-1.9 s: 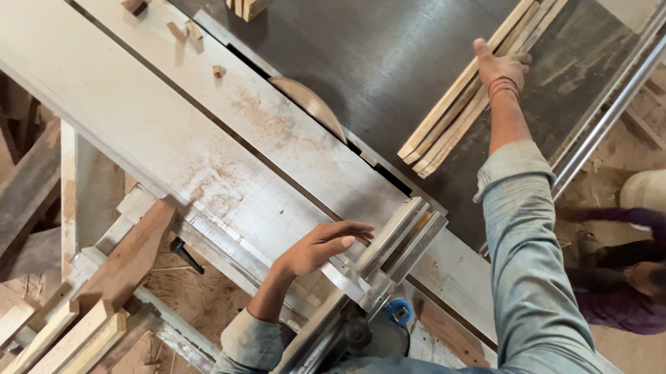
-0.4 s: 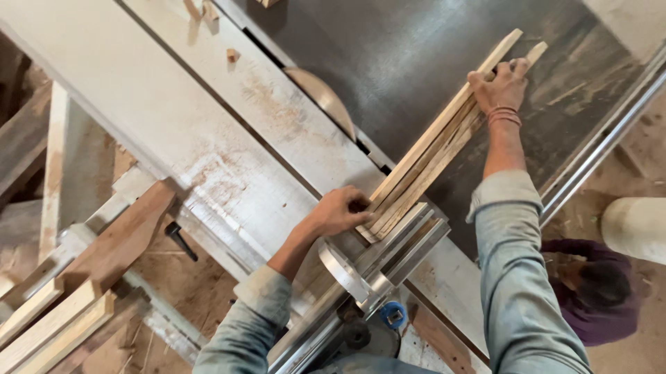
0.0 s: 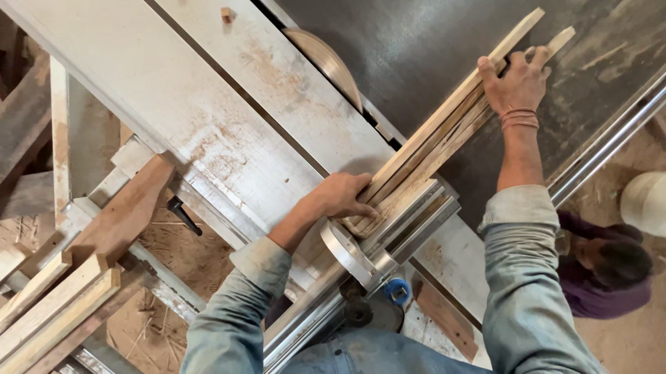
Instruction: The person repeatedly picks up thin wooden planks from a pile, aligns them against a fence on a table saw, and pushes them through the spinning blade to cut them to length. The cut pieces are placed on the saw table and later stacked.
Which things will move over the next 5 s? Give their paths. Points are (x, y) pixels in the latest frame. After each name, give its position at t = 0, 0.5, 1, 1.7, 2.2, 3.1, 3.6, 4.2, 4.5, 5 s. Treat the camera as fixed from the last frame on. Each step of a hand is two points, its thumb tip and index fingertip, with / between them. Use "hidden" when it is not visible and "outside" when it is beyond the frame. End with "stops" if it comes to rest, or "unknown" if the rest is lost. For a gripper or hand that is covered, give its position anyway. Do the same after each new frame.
bundle of thin wooden planks: (453, 127) (446, 118) (447, 111) (434, 114) (445, 128) (467, 155) (573, 165) (538, 119) stops
bundle of short cut wood pieces: hidden hidden hidden hidden hidden hidden (390, 202) (388, 202) (396, 213) (585, 243)
left hand: (376, 216)/(364, 189) (375, 215)/(363, 189) (372, 213)/(360, 190) (369, 214)/(359, 190) (370, 218)/(358, 193) (376, 227)/(365, 202) (374, 228)/(360, 204) (372, 226)/(360, 201) (371, 227)/(364, 215) (356, 224)/(382, 223)
right hand: (477, 57)/(507, 56) (507, 56)/(524, 37) (506, 30)/(533, 2) (516, 60)/(520, 15) (497, 96)/(475, 61) (512, 100)/(494, 76) (581, 136)/(568, 123) (444, 193)/(441, 179) (417, 225)/(433, 185) (620, 239)/outside

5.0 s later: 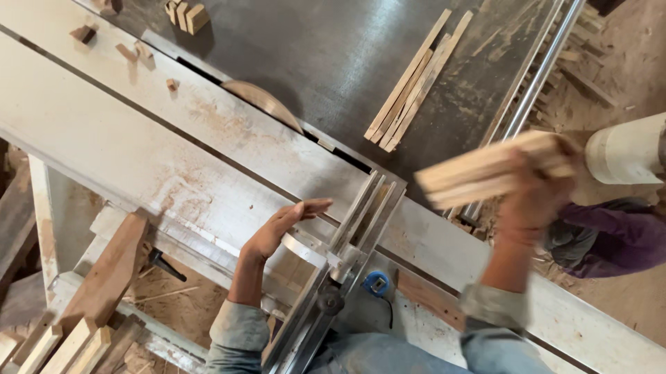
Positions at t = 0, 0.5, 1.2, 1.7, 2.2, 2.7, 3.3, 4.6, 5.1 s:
bundle of thin wooden planks: (416, 83) (416, 83) (367, 83) (330, 153) (341, 152) (345, 147) (337, 147) (347, 152) (342, 154)
left hand: (299, 204)/(328, 202) (302, 202)/(326, 208) (296, 201)/(311, 213) (315, 203)/(311, 190) (333, 220)/(316, 193) (332, 217)/(316, 194) (330, 218)/(314, 195) (330, 224)/(313, 196) (327, 224)/(313, 198)
right hand: (510, 155)/(555, 146) (476, 81)/(509, 71) (386, 53)/(412, 46) (350, 118)/(379, 104) (375, 109)/(386, 99) (374, 117)/(381, 110) (371, 109)/(376, 91) (407, 172)/(404, 166) (318, 245)/(313, 231)

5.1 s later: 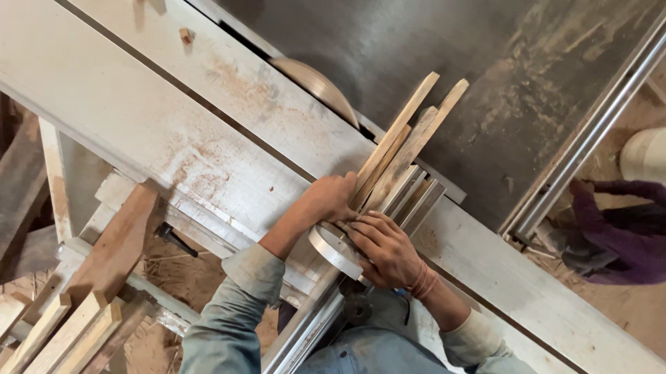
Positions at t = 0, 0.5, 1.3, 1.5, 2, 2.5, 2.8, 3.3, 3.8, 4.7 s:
bundle of thin wooden planks: (398, 154) (397, 156) (384, 188) (376, 184) (374, 180) (372, 176) (372, 178) (372, 181) (377, 189) (639, 264)
bunch of thin wood offcuts: hidden hidden (433, 121) (433, 121) (433, 121) (347, 52) outside hidden hidden hidden
sliding saw table with metal fence: (408, 206) (403, 212) (404, 213) (402, 214) (402, 213) (397, 209) (395, 214) stops
left hand: (358, 218)/(345, 187) (362, 220)/(347, 188) (364, 225)/(349, 191) (361, 224)/(346, 191) (358, 221)/(343, 187) (356, 220)/(342, 187) (355, 221)/(341, 187) (357, 221)/(342, 188) (360, 229)/(345, 190) outside/(439, 336)
right hand: (356, 253)/(351, 235) (442, 265)/(441, 263) (416, 303)/(419, 304) (475, 261)/(483, 270) (435, 75)/(436, 34) (378, 31)/(378, 19) outside/(429, 4) outside (422, 163)/(415, 154) outside

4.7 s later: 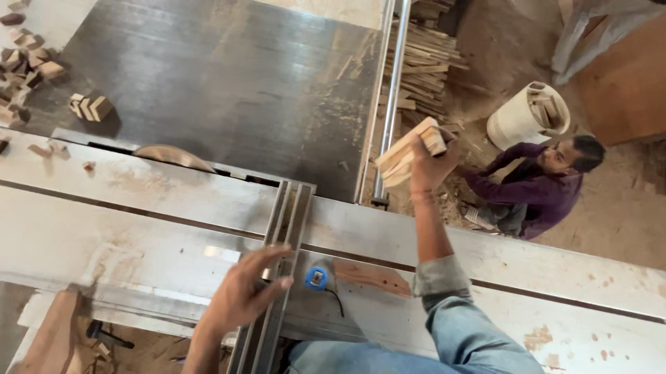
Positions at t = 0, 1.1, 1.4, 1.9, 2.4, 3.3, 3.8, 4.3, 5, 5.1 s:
left hand: (288, 279)/(287, 243) outside outside outside outside outside outside outside outside outside
right hand: (414, 135)/(433, 129) outside outside outside outside outside outside outside outside outside

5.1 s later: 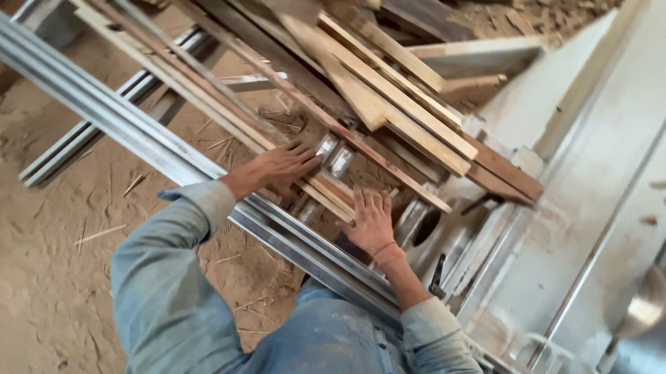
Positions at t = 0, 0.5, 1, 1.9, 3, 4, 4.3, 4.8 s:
bundle of long pale and reddish planks: (224, 109) (295, 143) (303, 143) (360, 198) outside outside outside outside
curved metal flip stop: outside outside outside (531, 367) outside outside outside outside
left hand: (302, 201)/(326, 153) (354, 225)/(375, 184) (344, 219)/(359, 170) (376, 229)/(390, 203) outside/(570, 371) outside/(569, 365) (526, 373)/(539, 348) (525, 365)/(538, 344)
right hand: (342, 221)/(361, 185) (478, 255)/(467, 250) (440, 237)/(430, 223) (582, 372)/outside outside outside outside outside

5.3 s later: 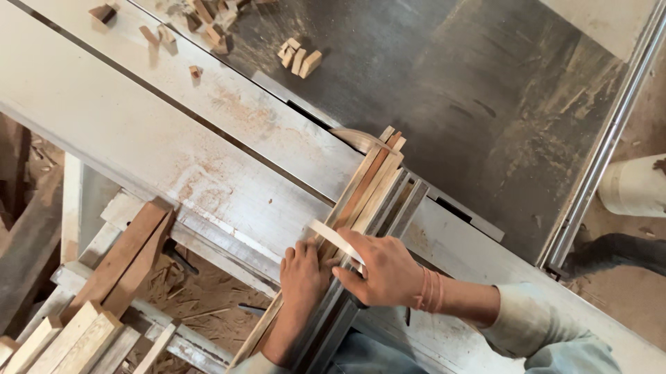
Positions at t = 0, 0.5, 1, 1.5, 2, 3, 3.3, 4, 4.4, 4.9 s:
bundle of long pale and reddish planks: (323, 255) (317, 282) (289, 309) (276, 345) (211, 355) (146, 328) (413, 222) (459, 72) (431, 75) (419, 107)
curved metal flip stop: (338, 242) (347, 250) (380, 268) (391, 270) (346, 250) stops
left hand: (332, 260)/(313, 240) (339, 270)/(318, 254) (294, 329)/(277, 302) outside/(269, 340) outside/(185, 366) outside/(211, 362) (351, 354)/(320, 309) (402, 205)/(363, 182) (366, 202)/(343, 176) (361, 209)/(344, 190)
right hand: (338, 273)/(338, 231) (349, 286)/(351, 255) (407, 297)/(409, 287) (414, 301)/(415, 292) (280, 356)/(238, 344) outside (525, 279)/(434, 213) (484, 41)/(459, 43) (418, 43)/(475, 28) (425, 60)/(473, 37)

